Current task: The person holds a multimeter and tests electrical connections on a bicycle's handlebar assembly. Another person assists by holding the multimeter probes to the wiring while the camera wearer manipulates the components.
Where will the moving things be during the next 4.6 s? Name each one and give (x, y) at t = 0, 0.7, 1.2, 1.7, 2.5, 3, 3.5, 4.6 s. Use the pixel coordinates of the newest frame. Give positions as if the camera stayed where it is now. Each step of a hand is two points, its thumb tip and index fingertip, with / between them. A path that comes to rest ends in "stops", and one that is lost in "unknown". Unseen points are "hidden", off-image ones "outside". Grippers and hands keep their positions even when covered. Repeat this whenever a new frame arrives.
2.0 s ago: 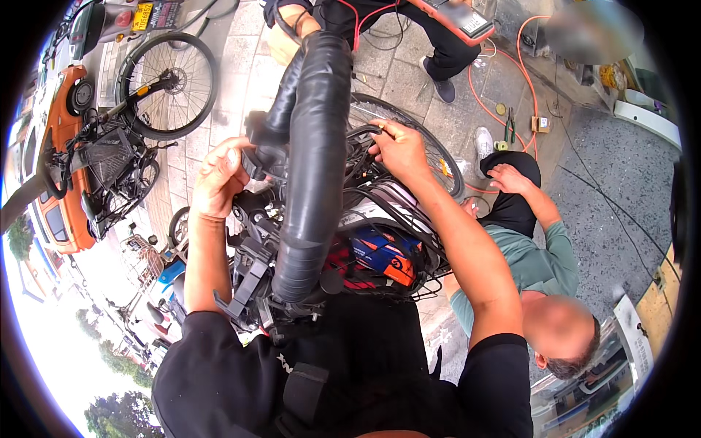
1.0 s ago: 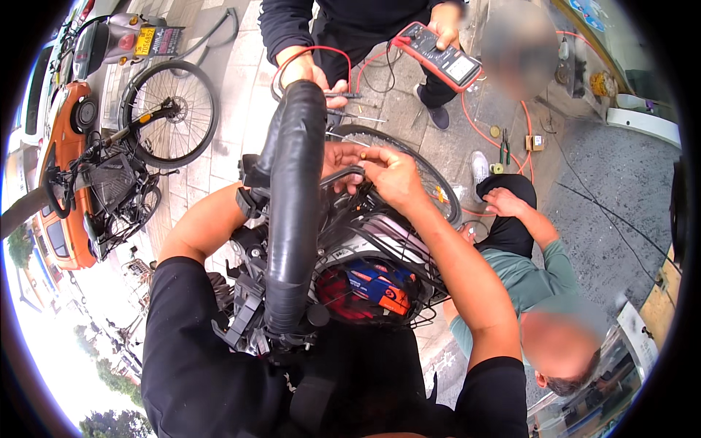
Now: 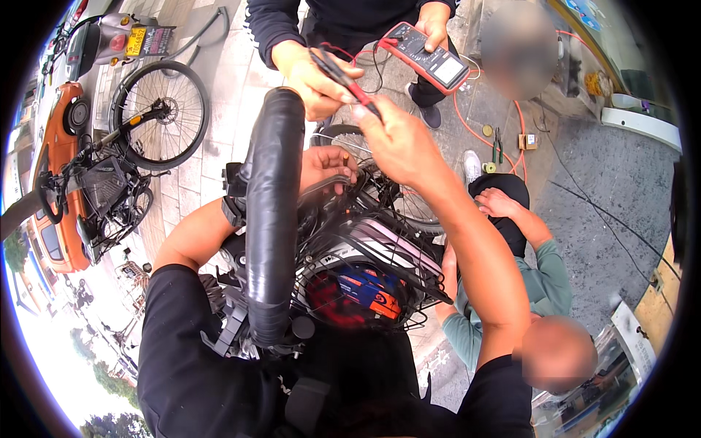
red and black multimeter probes: (350, 87) (368, 164) (364, 166) (421, 160) (459, 166) (438, 168) (450, 171) (423, 138)
black cable with yellow connector: (356, 171) (349, 151) (352, 159) (372, 174) (365, 156) hidden hidden (372, 158)
left hand: (349, 173)/(354, 171) (362, 161)/(366, 169) (365, 168)/(373, 173) (361, 182)/(372, 177) (358, 166)/(369, 163) (328, 169)/(343, 159) (267, 164)/(294, 144) (367, 152)/(377, 154)
right hand: (360, 110)/(364, 111) (368, 183)/(368, 195) (356, 185)/(361, 195) (400, 163)/(397, 170) (446, 167)/(438, 165) (430, 170)/(426, 173) (441, 170)/(435, 174) (388, 135)/(391, 151)

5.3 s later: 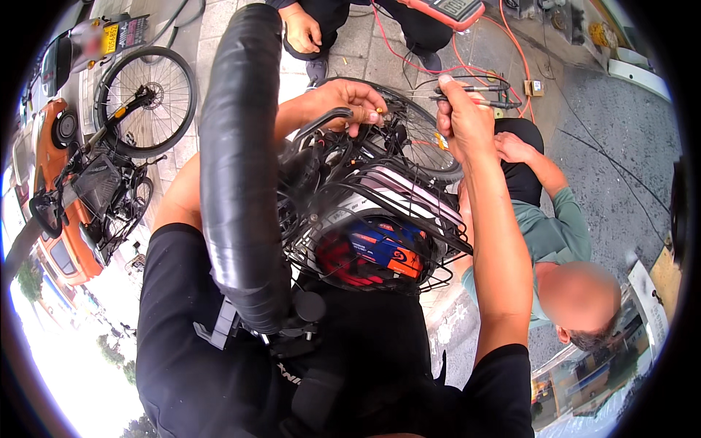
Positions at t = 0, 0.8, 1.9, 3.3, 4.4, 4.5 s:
red and black multimeter probes: (467, 96) (430, 102) (428, 101) (433, 93) (427, 104) (427, 103)
black cable with yellow connector: (380, 111) (369, 118) (369, 118) (362, 113) (372, 118) (372, 117)
left hand: (377, 120)/(382, 116) (367, 119)/(373, 123) (367, 117)/(368, 123) (357, 115)/(369, 110) (364, 129)/(373, 123) (363, 129)/(372, 122)
right hand: (442, 77)/(440, 89) (399, 95)/(406, 112) (396, 93)/(400, 108) (405, 85)/(414, 104) (399, 95)/(400, 109) (398, 94)/(399, 109)

